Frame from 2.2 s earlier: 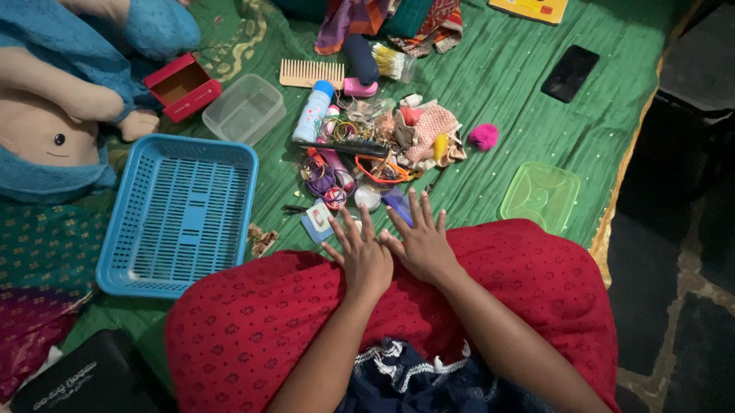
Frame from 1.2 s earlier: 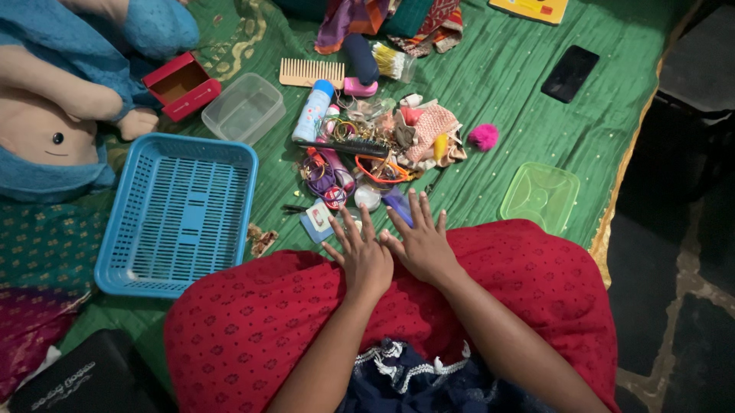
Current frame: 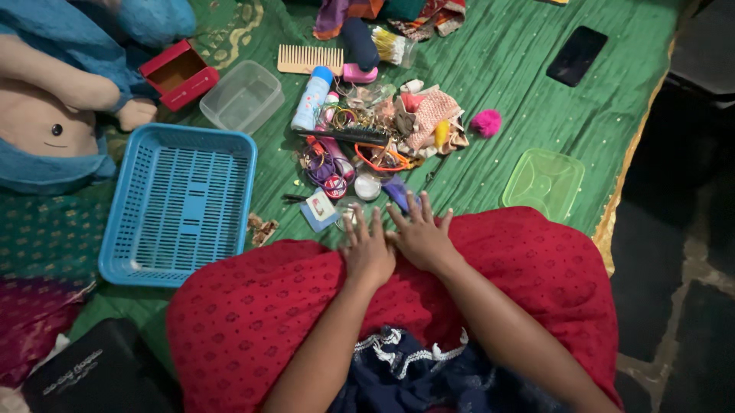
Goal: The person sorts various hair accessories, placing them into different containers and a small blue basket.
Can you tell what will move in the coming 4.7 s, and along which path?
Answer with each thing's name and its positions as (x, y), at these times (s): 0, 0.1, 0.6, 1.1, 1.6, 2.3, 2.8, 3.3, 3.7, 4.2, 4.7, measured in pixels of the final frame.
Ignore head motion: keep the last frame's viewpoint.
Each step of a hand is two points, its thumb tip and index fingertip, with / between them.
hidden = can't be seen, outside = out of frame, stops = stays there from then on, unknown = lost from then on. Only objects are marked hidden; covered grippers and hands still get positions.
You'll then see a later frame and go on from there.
clear round plastic lid: hidden hidden hidden hidden hidden hidden hidden (386, 187) (385, 188) (335, 184) (321, 172)
left hand: (391, 243)/(374, 208) (398, 254)/(382, 220) (403, 271)/(391, 248) (396, 268)/(386, 263) (396, 268)/(394, 271) (320, 168)/(296, 152) (329, 184)/(315, 183) (330, 186)/(317, 182) (341, 192)/(329, 179) (331, 184)/(329, 186) (314, 172)/(309, 175)
right hand: (388, 235)/(391, 206) (392, 241)/(389, 213) (400, 267)/(397, 238) (398, 265)/(401, 248) (390, 245)/(390, 228) (389, 237)/(382, 230) (385, 222)/(377, 202) (400, 188)/(397, 182) (401, 190)/(400, 184) (378, 217)/(371, 209) (378, 240)/(372, 237)

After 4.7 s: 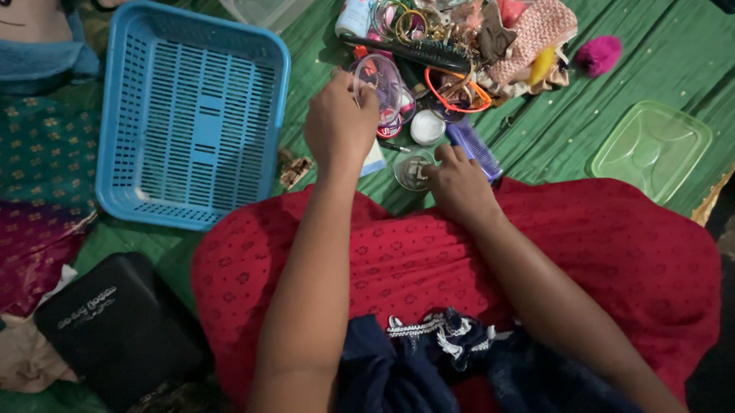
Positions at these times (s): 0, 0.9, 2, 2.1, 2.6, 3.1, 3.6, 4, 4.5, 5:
clear round plastic lid: (378, 87) (367, 76) (371, 79) stops
gold bangles with white tag: (418, 172) (414, 172) (413, 170) (413, 169) (410, 171) (411, 163) (412, 153) (413, 155) (419, 164) (413, 174)
left hand: (367, 88)/(359, 91) (357, 77)/(349, 81) (361, 82)/(354, 84) (361, 82)/(355, 84) (361, 84)/(357, 86) (364, 85)/(357, 85) (357, 86)/(350, 88) (354, 88)/(350, 88) (355, 89)/(351, 88) (360, 86)/(356, 90)
right hand: (433, 181)/(425, 175) (427, 182)/(409, 168) (422, 179)/(420, 172) (420, 184)/(423, 176) (418, 183)/(409, 159) (420, 182)/(419, 161) (415, 168)/(410, 132) (418, 169)/(407, 134) (410, 178)/(411, 139) (416, 190)/(410, 162)

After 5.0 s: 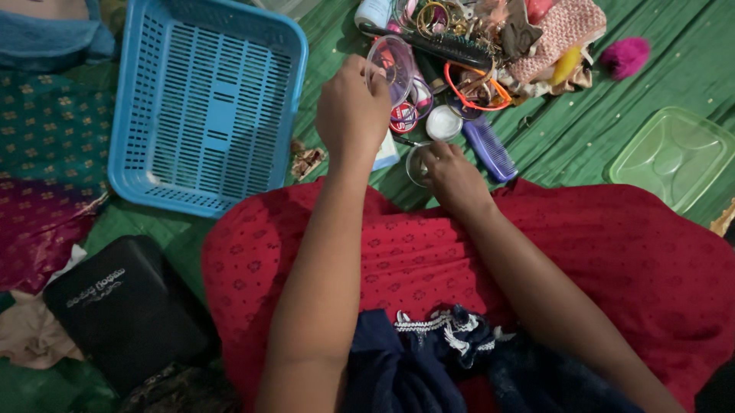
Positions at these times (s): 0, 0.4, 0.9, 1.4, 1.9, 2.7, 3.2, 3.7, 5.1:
small clear round container: (424, 165) (424, 165) (424, 165) (424, 165) (424, 165) (419, 167) (421, 170) (433, 130) (432, 118)
clear round plastic lid: (389, 72) (434, 92) (470, 104) (426, 160) (423, 164) (420, 163) (423, 167) (433, 127) (431, 115)
gold bangles with white tag: (425, 166) (426, 164) (426, 164) (426, 164) (423, 166) (418, 169) (424, 151) (432, 129) (430, 118)
left hand: (379, 74)/(375, 77) (422, 94)/(419, 98) (456, 110)/(454, 120) (405, 72)/(345, 35) (394, 66)/(332, 30) (396, 70)/(339, 34) (395, 74)/(347, 41) (428, 134)/(414, 122) (424, 96)/(412, 98)
right hand: (427, 183)/(423, 154) (439, 147)/(458, 88) (470, 144)/(492, 67) (432, 182)/(414, 139) (425, 192)/(409, 150) (421, 187)/(410, 148) (419, 193)/(415, 151) (417, 161)/(427, 101) (446, 126)/(442, 107)

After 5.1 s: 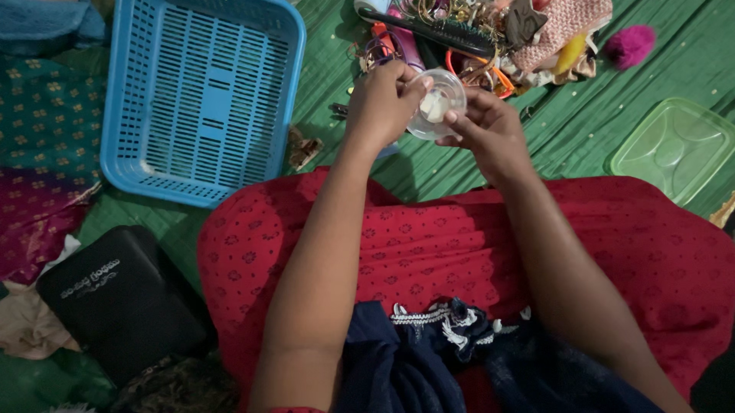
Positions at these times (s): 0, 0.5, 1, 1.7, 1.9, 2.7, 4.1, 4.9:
small clear round container: (435, 106) (437, 107) (445, 102) (453, 99) (455, 98) (453, 99) (442, 102) (476, 137)
clear round plastic lid: (435, 103) (437, 105) (445, 100) (452, 97) (455, 96) (453, 97) (439, 102) (431, 94)
gold bangles with white tag: (434, 106) (437, 109) (445, 105) (452, 101) (455, 99) (452, 102) (443, 104) (430, 95)
left hand: (428, 83)/(416, 85) (438, 105)/(425, 96) (439, 89)/(432, 85) (438, 108)/(424, 103) (440, 107)/(428, 101) (438, 101)/(434, 91) (394, 42)/(435, 72) (416, 51)/(436, 70)
right hand: (450, 114)/(446, 95) (457, 108)/(449, 96) (467, 98)/(457, 95) (480, 93)/(466, 94) (477, 93)/(467, 93) (474, 94)/(466, 93) (417, 147)/(474, 55) (469, 136)/(496, 83)

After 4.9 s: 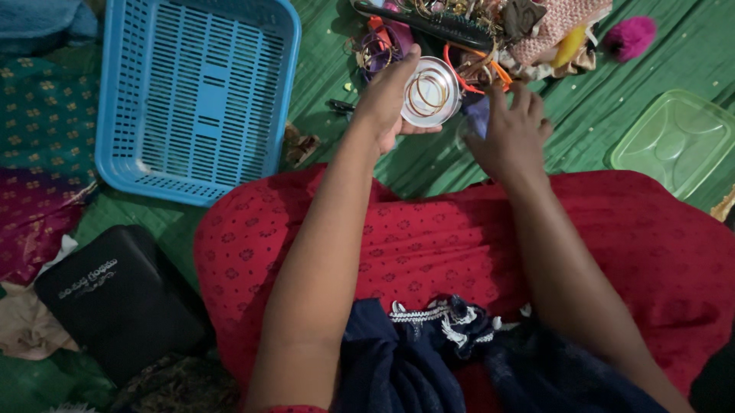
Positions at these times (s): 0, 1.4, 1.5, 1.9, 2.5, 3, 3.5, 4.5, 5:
small clear round container: (474, 135) (469, 158) (469, 158) (469, 158) (469, 158) (469, 158) (469, 158) (486, 113) (494, 93)
clear round plastic lid: (430, 92) (440, 104) (441, 103) (436, 101) (432, 88) (434, 89) (438, 91) (430, 86) (431, 88)
gold bangles with white tag: (428, 93) (437, 112) (439, 110) (434, 104) (429, 95) stops
left hand: (414, 48)/(435, 68) (426, 53)/(453, 75) (427, 53)/(461, 80) (417, 51)/(450, 77) (405, 39)/(439, 54) (407, 39)/(442, 58) (410, 47)/(443, 62) (438, 84)/(431, 52) (437, 71)/(433, 56)
right hand: (468, 134)/(494, 81) (449, 119)/(447, 112) (450, 116)/(447, 108) (454, 115)/(451, 113) (441, 128)/(437, 122) (443, 123)/(436, 120) (442, 125)/(446, 116) (469, 152)/(484, 99) (475, 124)/(514, 62)

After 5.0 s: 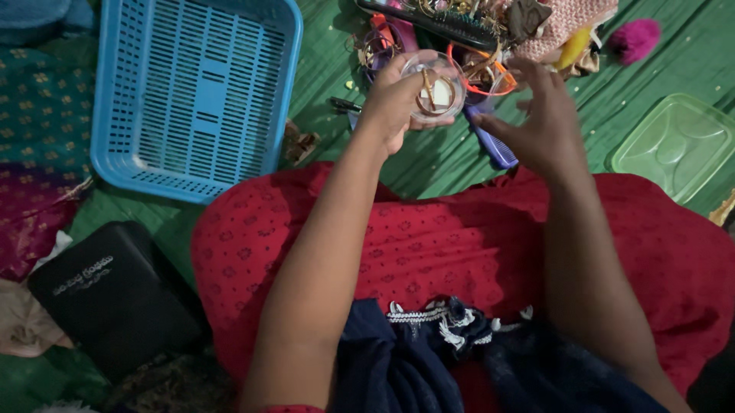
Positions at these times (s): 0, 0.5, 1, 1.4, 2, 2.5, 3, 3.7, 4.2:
small clear round container: (496, 92) (497, 91) (505, 88) (483, 101) (471, 109) (470, 95) (474, 92) (470, 89) (476, 109)
clear round plastic lid: (433, 86) (438, 94) (442, 90) (447, 93) (450, 102) (465, 93) (471, 90) (470, 87) (476, 107)
gold bangles with white tag: (436, 93) (438, 98) (441, 92) (447, 94) (466, 109) (469, 96) (476, 91) (472, 90) (475, 111)
left hand: (439, 69)/(436, 55) (432, 69)/(443, 63) (403, 46)/(451, 57) (425, 59)/(455, 61) (447, 61)/(479, 65) (466, 101)/(470, 69) (463, 85)/(463, 65) (456, 86)/(455, 69) (463, 91)/(464, 90)
right hand: (477, 123)/(516, 61) (472, 126)/(508, 58) (478, 121)/(517, 53) (461, 140)/(492, 48) (440, 146)/(474, 67) (455, 136)/(482, 55) (507, 91)/(508, 77) (502, 85)/(496, 75) (500, 84)/(490, 94)

